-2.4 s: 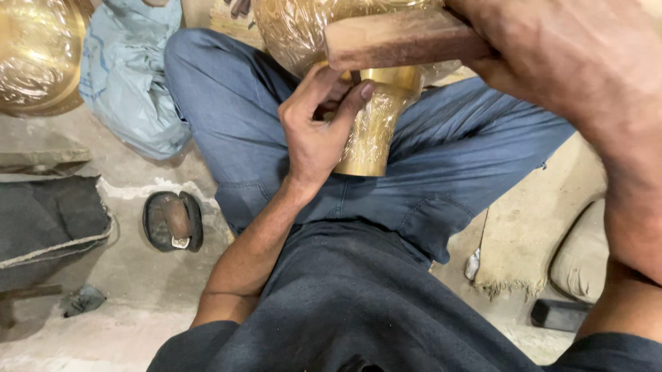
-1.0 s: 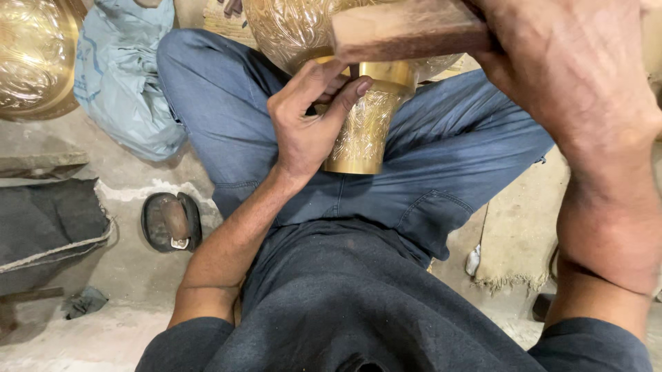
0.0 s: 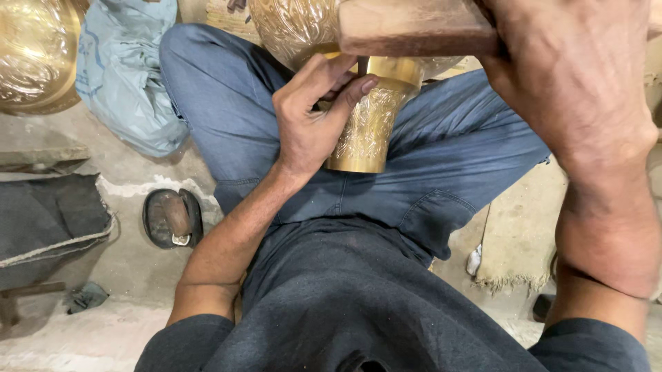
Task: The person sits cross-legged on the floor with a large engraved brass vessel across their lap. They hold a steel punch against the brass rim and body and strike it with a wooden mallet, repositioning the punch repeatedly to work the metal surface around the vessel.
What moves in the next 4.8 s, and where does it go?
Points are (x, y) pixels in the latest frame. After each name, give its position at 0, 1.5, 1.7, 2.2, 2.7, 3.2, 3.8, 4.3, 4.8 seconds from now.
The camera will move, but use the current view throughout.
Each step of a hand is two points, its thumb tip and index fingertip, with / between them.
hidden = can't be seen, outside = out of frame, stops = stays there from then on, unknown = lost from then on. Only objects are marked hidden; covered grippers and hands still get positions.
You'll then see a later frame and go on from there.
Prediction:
steel punch: (362, 66) (369, 56) (372, 57) (369, 59) (332, 51) (377, 71) (378, 73) (383, 65) (383, 67)
wooden mallet: (429, 28) (526, 42) (491, 12) (533, 26) (519, 43) (451, 68) (450, 57) (529, 54) (512, 55)
left hand: (370, 84)/(357, 52) (372, 85)/(363, 43) (373, 85)/(361, 46) (370, 85)/(363, 44) (347, 75)/(337, 38) (368, 98)/(369, 62) (373, 96)/(379, 56) (374, 93)/(378, 52) (376, 94)/(384, 51)
right hand: (496, 56)/(501, 22) (517, 22)/(541, 20) (500, 38)/(524, 34) (496, 33)/(522, 28) (519, 82)/(544, 60) (451, 85)/(472, 60) (478, 66)/(520, 38) (482, 73)/(499, 71) (476, 77)/(500, 59)

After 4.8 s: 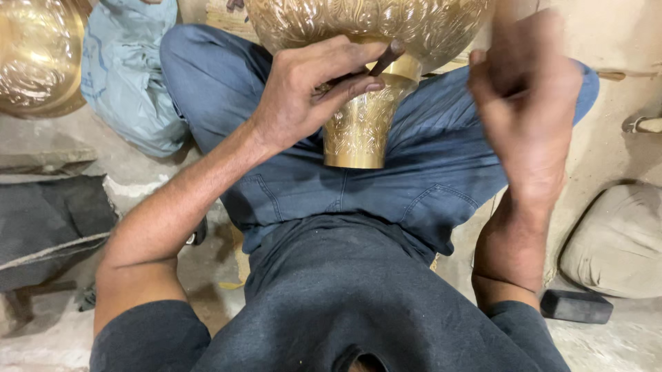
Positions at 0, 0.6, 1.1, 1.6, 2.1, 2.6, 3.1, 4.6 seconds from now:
steel punch: (385, 61) (386, 65) (389, 68) (390, 69) (382, 77) (367, 59) (387, 63) hidden
wooden mallet: (517, 43) (470, 58) (511, 52) (537, 48) (452, 61) (469, 51) (473, 45) (461, 54)
left hand: (378, 89)/(385, 45) (377, 92)/(387, 46) (378, 91)/(387, 48) (380, 93)/(388, 54) (378, 93)/(384, 65) (369, 83)/(372, 49) (381, 86)/(388, 47) (386, 85)/(394, 50)
right hand: (480, 68)/(505, 48) (486, 81)/(504, 61) (493, 77)/(523, 50) (480, 78)/(518, 60) (486, 86)/(504, 64) (484, 82)/(497, 35) (496, 80)/(511, 46) (510, 74)/(524, 63)

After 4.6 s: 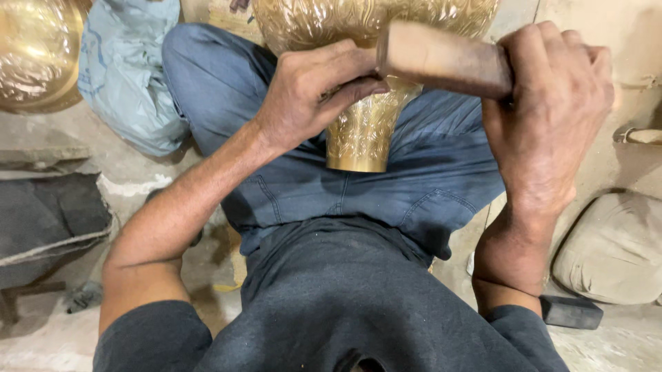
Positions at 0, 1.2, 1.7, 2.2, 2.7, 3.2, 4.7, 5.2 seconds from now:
wooden mallet: (457, 62) (564, 48) (478, 51) (480, 52) (459, 53) (604, 63) (565, 43) (510, 50)
left hand: (384, 90)/(393, 56) (379, 91)/(385, 52) (379, 92)/(385, 52) (376, 92)/(383, 54) (373, 87)/(376, 53) (373, 92)/(375, 51) (373, 91)/(379, 54) (372, 88)/(384, 51)
right hand: (504, 83)/(518, 73) (515, 77)/(539, 59) (504, 82)/(520, 61) (503, 69)/(519, 55) (485, 85)/(489, 47) (520, 56)/(580, 28) (504, 94)/(506, 65) (491, 65)/(543, 22)

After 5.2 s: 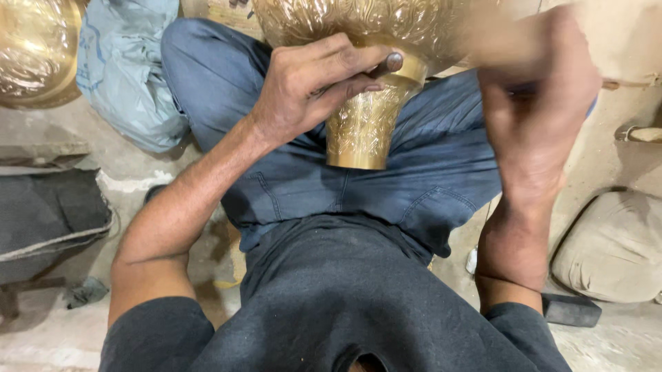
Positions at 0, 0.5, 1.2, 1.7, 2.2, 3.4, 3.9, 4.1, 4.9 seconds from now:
steel punch: (385, 67) hidden hidden hidden (378, 83) (335, 53) (382, 72) stops
wooden mallet: (512, 46) (450, 65) (446, 68) (460, 71) (488, 80) (457, 49) (447, 44) (448, 49) (448, 54)
left hand: (373, 85)/(385, 47) (371, 85)/(381, 59) (364, 81)/(376, 63) (362, 88)/(380, 61) (364, 95)/(381, 67) (349, 77)/(348, 42) (382, 100)/(377, 73) (376, 98)/(372, 67) (381, 101)/(377, 67)
right hand: (492, 62)/(546, 17) (499, 80)/(510, 57) (494, 77)/(500, 55) (490, 48)/(499, 34) (498, 64)/(507, 51) (487, 78)/(494, 47) (474, 81)/(492, 53) (475, 84)/(486, 47) (473, 84)/(493, 65)

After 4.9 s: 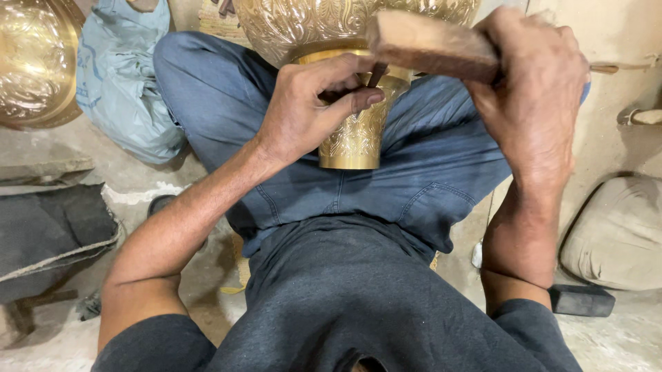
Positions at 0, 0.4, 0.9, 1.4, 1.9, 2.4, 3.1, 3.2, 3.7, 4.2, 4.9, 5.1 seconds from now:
steel punch: (376, 74) (381, 66) (383, 65) (386, 66) (389, 66) (390, 67) (392, 68) (389, 71) (387, 76) (387, 75) (392, 74) (395, 71)
wooden mallet: (443, 49) (504, 33) (513, 36) (518, 35) (523, 36) (528, 38) (530, 38) (454, 46) (443, 51) (439, 47) (445, 48) (450, 45)
left hand: (378, 100)/(372, 66) (377, 101)/(376, 62) (377, 99)/(376, 60) (380, 101)/(380, 59) (381, 101)/(380, 59) (381, 100)/(380, 58) (381, 100)/(383, 62) (383, 99)/(382, 62) (382, 102)/(384, 63) (384, 101)/(386, 64) (384, 102)/(382, 72) (380, 101)/(384, 66)
right hand: (470, 77)/(489, 57) (464, 65)/(495, 41) (464, 65)/(498, 50) (468, 64)/(501, 50) (469, 62)/(500, 49) (472, 64)/(499, 54) (482, 71)/(503, 49) (471, 71)/(495, 65) (480, 81)/(484, 61) (470, 80)/(492, 55) (478, 79)/(483, 62) (465, 71)/(495, 48)

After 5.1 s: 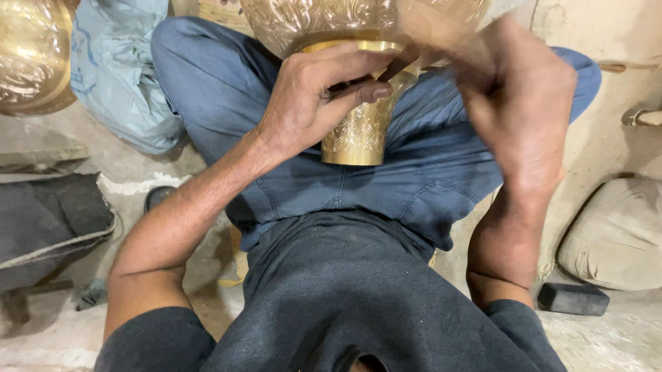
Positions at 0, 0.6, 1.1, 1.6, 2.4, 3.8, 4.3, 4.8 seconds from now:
steel punch: (398, 64) (386, 54) (382, 57) (376, 66) (380, 60) (386, 54) stops
wooden mallet: (455, 39) (454, 33) (458, 32) (453, 43) (455, 36) (502, 22) (525, 34) (517, 36)
left hand: (382, 95)/(387, 58) (378, 89)/(380, 48) (377, 85)/(380, 43) stops
right hand: (470, 66)/(500, 43) (473, 72)/(487, 34) (473, 52)/(505, 42) (478, 68)/(501, 46) (469, 62)/(493, 38) (490, 56)/(510, 63) (491, 68)/(510, 32) (473, 69)/(501, 55)

